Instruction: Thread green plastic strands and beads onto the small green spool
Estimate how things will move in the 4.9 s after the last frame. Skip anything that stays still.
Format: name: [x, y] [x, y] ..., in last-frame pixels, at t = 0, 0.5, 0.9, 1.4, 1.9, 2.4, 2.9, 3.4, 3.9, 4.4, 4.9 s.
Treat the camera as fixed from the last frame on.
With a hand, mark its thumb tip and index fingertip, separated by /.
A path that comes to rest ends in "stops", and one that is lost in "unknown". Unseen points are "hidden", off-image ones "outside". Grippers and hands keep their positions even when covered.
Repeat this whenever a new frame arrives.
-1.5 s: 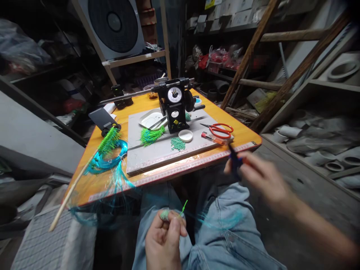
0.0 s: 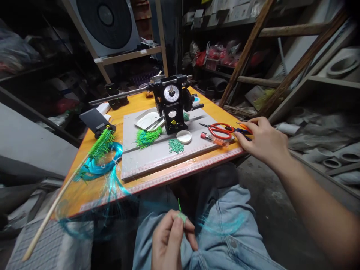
red-handled scissors: [218, 130] [218, 130] [219, 129] [226, 209] [221, 247] [223, 240] [213, 126] stops
orange lighter: [211, 139] [211, 139] [211, 139] [211, 139] [211, 139] [211, 139] [211, 139] [214, 147] [205, 183] [200, 180] [202, 182]
orange needle-tipped tool: [245, 127] [206, 197] [231, 127] [228, 197] [213, 232] [218, 227] [218, 122] [222, 149] [213, 194] [208, 192] [209, 192]
green plastic strand: [179, 205] [180, 206] [181, 208] [181, 209] [184, 217] [185, 218] [188, 210] [192, 193] [196, 185] [197, 182] [197, 180]
left hand: [182, 216]/[193, 230] [196, 221]/[201, 234] unknown
right hand: [236, 134]/[238, 131] [185, 212]/[189, 220] [223, 131]/[218, 128] [220, 208]/[204, 190] [201, 263]/[204, 255] [204, 252]/[211, 250] [214, 125]/[215, 122] [215, 155]/[213, 156] [203, 176]/[199, 194] [199, 179]/[200, 193] [199, 178]/[201, 194]

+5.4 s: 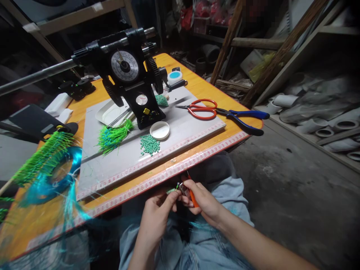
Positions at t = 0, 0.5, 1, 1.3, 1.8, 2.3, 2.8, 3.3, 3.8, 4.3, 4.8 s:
orange lighter: [184, 186] [184, 186] [189, 136] [190, 172] [195, 130] stops
orange needle-tipped tool: [193, 198] [192, 198] [197, 140] [208, 183] [192, 204] outside outside outside [166, 269] [160, 251] [138, 262]
green plastic strand: [178, 185] [177, 187] [169, 206] [168, 207] [162, 222] [159, 248] outside outside [143, 267] [142, 254] [119, 269]
left hand: [179, 189]/[176, 210] [178, 190]/[177, 210] [167, 213]/[169, 219] [163, 216]/[167, 220] [156, 232]/[160, 238] [159, 265]/outside outside outside [138, 269]/outside [140, 253]/[141, 264] outside
right hand: [181, 180]/[184, 200] [183, 178]/[181, 200] [195, 141]/[187, 131] [190, 174]/[177, 161] [187, 188]/[163, 182] [185, 269]/outside outside outside outside [142, 257]/[138, 260] [126, 265]/outside

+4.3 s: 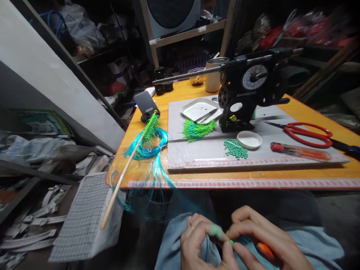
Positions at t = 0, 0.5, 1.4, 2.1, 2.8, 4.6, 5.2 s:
orange needle-tipped tool: [265, 250] [240, 245] [138, 191] outside [252, 252] [213, 147] [280, 269]
green plastic strand: [231, 242] [213, 240] hidden hidden hidden hidden hidden
left hand: [219, 240]/[227, 250] [205, 238]/[207, 246] outside [200, 225]/[193, 217] [199, 225]/[195, 237] [206, 210]/[201, 215] [230, 223]/[219, 224]
right hand: [235, 244]/[233, 244] [222, 241]/[218, 245] [127, 190]/[128, 192] [273, 248]/[263, 249] [233, 245]/[231, 254] [214, 142]/[208, 145] [254, 233]/[234, 219]

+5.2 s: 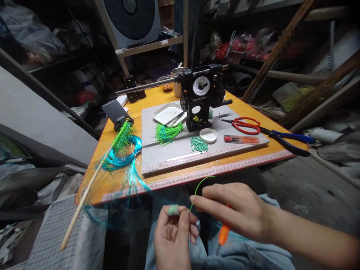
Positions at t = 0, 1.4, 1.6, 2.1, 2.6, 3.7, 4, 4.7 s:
orange needle-tipped tool: [224, 233] [271, 216] [268, 215] [259, 217] [258, 217] [266, 224] [268, 228] [255, 223]
green plastic strand: [197, 187] [249, 209] [254, 209] [245, 216] [244, 217] [247, 221] [243, 223] [238, 217]
left hand: [191, 209]/[187, 213] [240, 225]/[230, 233] [241, 223]/[230, 234] [241, 224]/[229, 236] [240, 224]/[228, 236] [239, 224]/[231, 235] [227, 232]/[229, 229] [216, 234]/[217, 238]
right hand: [208, 212]/[195, 205] [241, 214]/[234, 214] [241, 217]/[236, 214] [233, 217]/[228, 220] [232, 218]/[227, 219] [232, 222]/[230, 218] [231, 227]/[234, 227] [225, 222]/[225, 226]

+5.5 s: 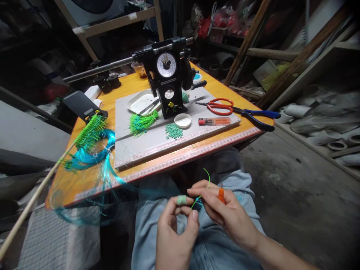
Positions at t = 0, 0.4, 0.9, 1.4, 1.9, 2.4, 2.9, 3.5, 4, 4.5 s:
orange needle-tipped tool: [221, 196] [224, 198] [223, 194] [218, 205] [217, 205] [216, 202] [213, 203] [203, 220] [205, 166] [178, 136]
green plastic strand: [200, 197] [201, 201] [200, 196] [201, 199] [206, 195] [201, 197] [202, 195] [201, 195] [178, 189] [181, 191]
left hand: [194, 207]/[193, 205] [198, 207]/[197, 213] [194, 209]/[190, 209] [189, 209]/[187, 208] [193, 212]/[187, 216] [192, 213]/[186, 217] [188, 216]/[182, 217] [183, 204]/[184, 196] [179, 192]/[178, 191] [177, 191]/[175, 190]
right hand: [201, 190]/[188, 193] [203, 192]/[189, 198] [199, 189]/[192, 195] [192, 202]/[189, 206] [191, 204]/[190, 208] [191, 204]/[189, 209] [188, 205]/[190, 211] [184, 233]/[188, 237] [188, 172]/[187, 176] [173, 139]/[175, 141]

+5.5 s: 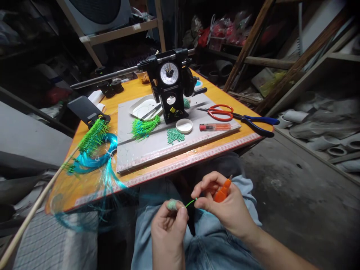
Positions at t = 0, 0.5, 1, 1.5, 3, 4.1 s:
orange needle-tipped tool: [222, 192] [224, 194] [226, 202] [222, 199] [210, 203] [222, 207]
left hand: [186, 205]/[183, 211] [188, 207]/[185, 214] [190, 206]/[189, 210] [195, 206]/[191, 201] [189, 208]/[178, 191] [185, 206]/[187, 204]
right hand: [192, 204]/[204, 188] [195, 205]/[207, 191] [192, 213]/[199, 196] [196, 202]/[196, 206] [190, 204]/[188, 206] [207, 198]/[198, 196]

